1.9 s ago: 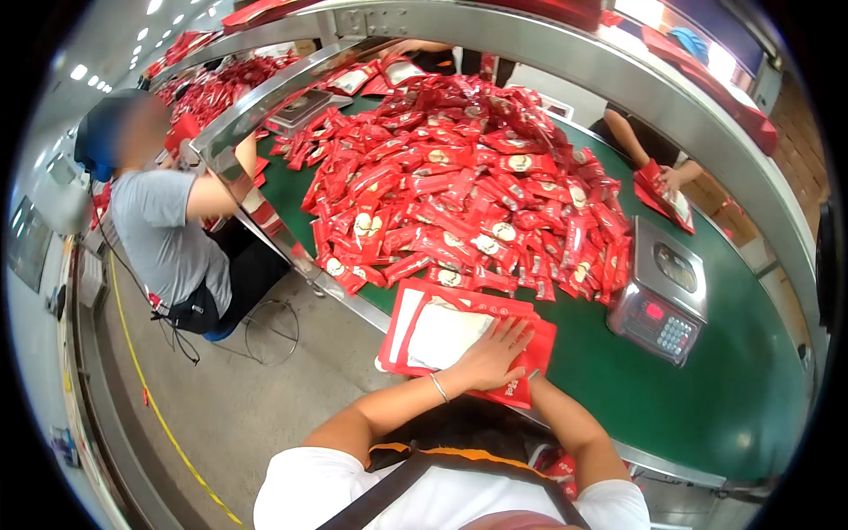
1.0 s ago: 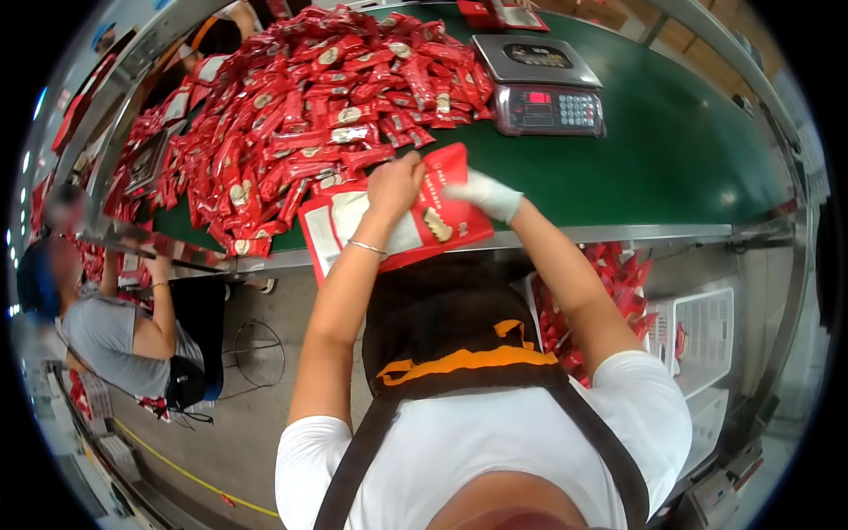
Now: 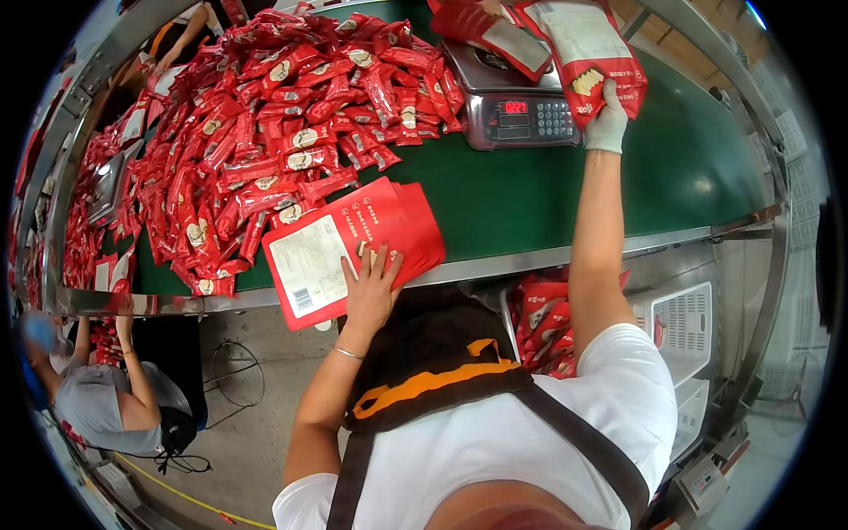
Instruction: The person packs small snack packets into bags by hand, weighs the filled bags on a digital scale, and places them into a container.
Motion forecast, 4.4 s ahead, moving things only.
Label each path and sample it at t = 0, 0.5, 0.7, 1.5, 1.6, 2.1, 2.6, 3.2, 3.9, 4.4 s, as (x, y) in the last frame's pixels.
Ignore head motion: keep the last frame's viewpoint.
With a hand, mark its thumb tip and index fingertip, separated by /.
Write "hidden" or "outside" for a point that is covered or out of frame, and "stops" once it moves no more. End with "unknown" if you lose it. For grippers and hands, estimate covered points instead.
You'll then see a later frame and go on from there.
red pouch bag with white panel: (586, 56) (531, 71) (532, 75) (532, 75) (531, 72) (698, 356) (602, 352) (610, 367) (610, 358) hidden
left hand: (399, 285)/(399, 251) (397, 286)/(398, 251) (399, 286)/(398, 250) (397, 286)/(397, 248) (396, 286)/(397, 248) (397, 276)/(402, 248) (398, 281)/(399, 247) (410, 267)/(410, 241) unknown
right hand: (609, 76)/(607, 65) (571, 90)/(544, 84) (556, 154)/(541, 160) (578, 113)/(546, 113) (557, 75)/(548, 79) (722, 354)/(725, 342) (612, 341)/(612, 346) (604, 392)/(614, 398) (573, 381)/(570, 387) (630, 323)/(638, 316)

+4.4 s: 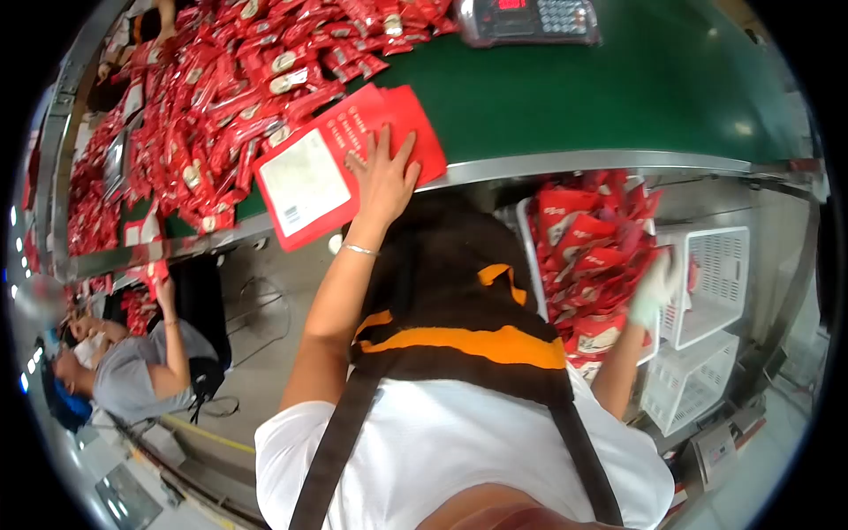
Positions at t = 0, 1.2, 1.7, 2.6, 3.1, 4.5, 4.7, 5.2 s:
red pouch bag with white panel: (334, 166) (329, 164) (331, 170) (346, 165) (371, 157) (360, 157) stops
handful of red snack packets: hidden (405, 61) (477, 69) hidden hidden hidden hidden hidden
small red snack packet: hidden hidden (502, 94) (446, 75) (446, 75) (446, 75) (446, 75) (444, 129)
small red snack packet: hidden hidden hidden hidden hidden hidden (487, 54) (440, 119)
left hand: (417, 160)/(410, 130) (385, 137)/(377, 133) (384, 141)/(361, 117) (418, 143)/(415, 146) (367, 122)/(367, 122) (337, 137)/(322, 116) (337, 136)/(324, 116) (334, 136)/(317, 119)
right hand: (661, 249)/(670, 243) (416, 77)/(395, 66) (505, 89)/(500, 54) (420, 161)/(406, 152) (387, 167)/(381, 160) (474, 102)/(452, 58) (490, 71)/(496, 41) (471, 136)/(444, 108)

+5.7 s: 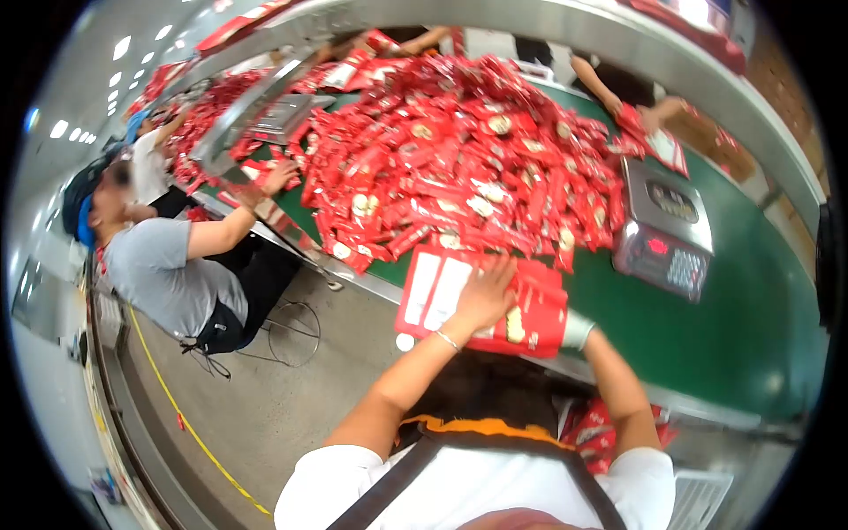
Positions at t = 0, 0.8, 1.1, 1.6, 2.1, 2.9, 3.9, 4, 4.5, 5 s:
red pouch bag with white panel: (497, 305) (501, 304) (501, 307) (502, 305) (501, 306) (498, 304) (491, 303) (490, 303) (492, 304) (512, 296)
handful of red snack packets: hidden (591, 215) (591, 215) (587, 213) (603, 296) hidden hidden hidden hidden hidden
left hand: (512, 288)/(510, 256) (513, 286)/(511, 259) (514, 289)/(512, 262) (513, 288)/(510, 261) (510, 283)/(505, 257) (510, 290)/(517, 262) (510, 291)/(512, 264) (505, 287)/(507, 260) (513, 272)/(509, 253) (551, 265)/(551, 257)
right hand: (532, 328)/(522, 309) (548, 244)/(572, 228) (553, 272)/(549, 254) (587, 223)/(605, 200) (604, 303)/(615, 283) (513, 315)/(508, 308) (530, 295)/(524, 285) (525, 318)/(515, 298) (491, 301)/(487, 282) (567, 285)/(569, 262)

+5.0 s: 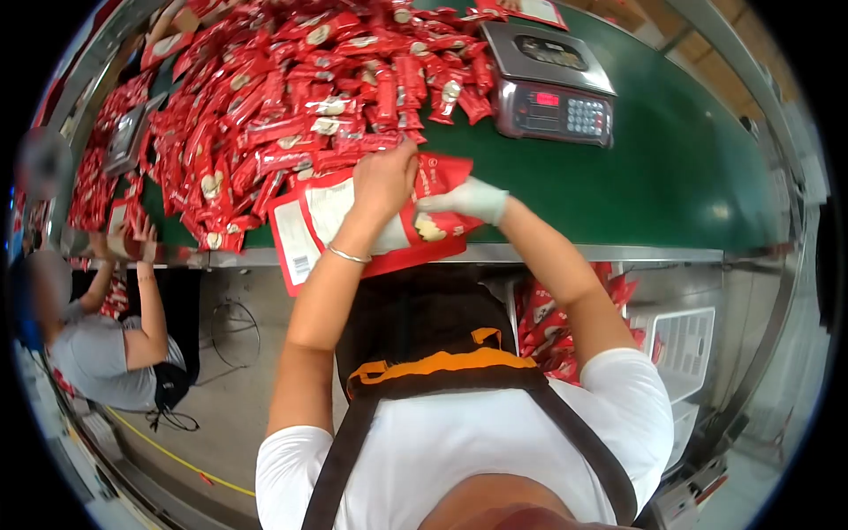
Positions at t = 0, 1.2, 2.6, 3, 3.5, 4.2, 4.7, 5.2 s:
red pouch bag with white panel: (391, 205) (564, 70) (564, 70) hidden hidden hidden hidden hidden
red pouch bag with white panel: (318, 241) (318, 241) (318, 241) (359, 224) (350, 230) (336, 233) stops
left hand: (415, 156)/(413, 148) (444, 265)/(438, 218) (441, 250)/(444, 218) (416, 240)/(413, 218) (409, 209)/(396, 210) (396, 223)/(390, 224) (393, 222)/(389, 223) (393, 236)/(388, 225)
right hand: (439, 171)/(436, 145) (600, 153)/(573, 150) (638, 405)/(623, 393) (615, 250)/(603, 243) (326, 180)/(303, 152) (316, 168)/(293, 150) (304, 160)/(302, 161) (332, 165)/(315, 151)

